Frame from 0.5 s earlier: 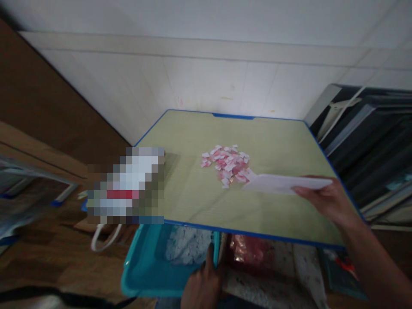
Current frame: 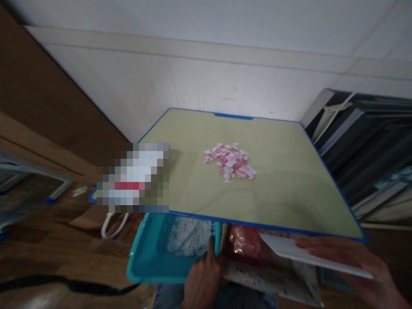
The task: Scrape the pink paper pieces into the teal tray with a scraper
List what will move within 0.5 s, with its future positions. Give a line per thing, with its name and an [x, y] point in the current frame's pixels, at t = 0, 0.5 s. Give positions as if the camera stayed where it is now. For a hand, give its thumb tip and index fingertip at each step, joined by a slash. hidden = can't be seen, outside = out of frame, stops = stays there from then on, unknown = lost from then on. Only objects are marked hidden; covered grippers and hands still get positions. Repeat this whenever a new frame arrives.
white plastic scraper: [312, 255] [322, 246]
right hand: [337, 270]/[310, 255] [330, 247]/[318, 240]

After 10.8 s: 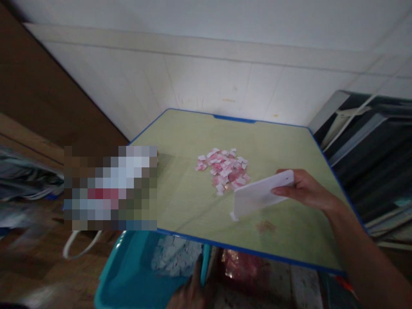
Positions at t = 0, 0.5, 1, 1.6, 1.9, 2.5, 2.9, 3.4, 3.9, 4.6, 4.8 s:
white plastic scraper: [262, 194] [277, 179] [277, 181] [281, 183] [279, 189] [281, 184] [251, 193] [283, 183] [286, 187] [282, 184] [285, 191]
right hand: [272, 192]/[272, 189] [286, 180]/[285, 176] [285, 181]/[284, 177] [289, 183]/[287, 179] [286, 186]/[287, 183] [289, 185]/[289, 181] [264, 192]/[263, 189] [292, 184]/[290, 180] [295, 188]/[296, 185] [293, 187]/[293, 184] [294, 190]/[295, 188]

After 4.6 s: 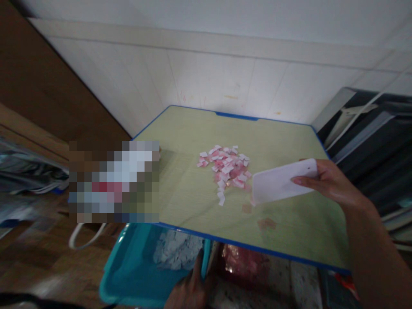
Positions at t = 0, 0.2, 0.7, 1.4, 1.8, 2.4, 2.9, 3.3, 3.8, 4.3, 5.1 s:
white plastic scraper: [284, 182] [286, 188] [248, 189] [250, 189] [254, 183] [265, 181] [258, 182] [255, 181] [264, 174] [261, 175] [260, 177]
left hand: [194, 293]/[213, 277] [193, 294]/[212, 280] [195, 291]/[211, 280] [196, 290]/[211, 281] [200, 291]/[211, 283] [206, 291]/[211, 283] [203, 289]/[210, 284] [205, 290]/[211, 282] [203, 290]/[212, 281] [197, 287]/[210, 284] [198, 287]/[210, 284]
right hand: [294, 184]/[295, 182] [295, 187]/[297, 186] [262, 190]/[261, 186] [260, 187]/[263, 187] [262, 183]/[267, 184] [272, 182]/[275, 184] [266, 185]/[269, 187] [264, 181]/[266, 183] [269, 177]/[271, 177] stops

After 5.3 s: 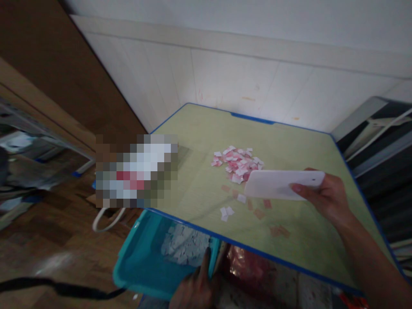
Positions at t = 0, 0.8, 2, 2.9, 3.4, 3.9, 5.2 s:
white plastic scraper: [283, 185] [275, 187] [275, 192] [229, 220] [214, 228] [216, 201] [300, 207]
left hand: [204, 285]/[215, 281] [204, 284]/[221, 273] [208, 289]/[216, 282] [203, 285]/[215, 282] [204, 288]/[217, 276] [209, 293]/[220, 271] [198, 287]/[218, 275]
right hand: [288, 186]/[291, 188] [285, 188]/[285, 191] [282, 194]/[283, 196] [240, 225]/[236, 227] [224, 241]/[217, 234] [220, 219]/[218, 205] [307, 216]/[299, 211]

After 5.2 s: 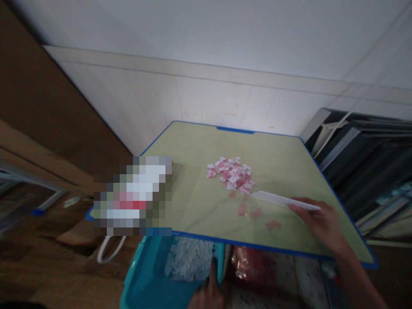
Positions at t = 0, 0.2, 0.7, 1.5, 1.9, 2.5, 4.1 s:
white plastic scraper: [285, 201] [280, 201] [255, 192] [283, 219] [288, 190] [264, 219] [301, 231]
right hand: [292, 208]/[285, 204] [284, 205]/[277, 203] [260, 196]/[253, 194] [296, 216]/[282, 215] [297, 194]/[291, 189] [276, 223]/[269, 217] [311, 238]/[307, 231]

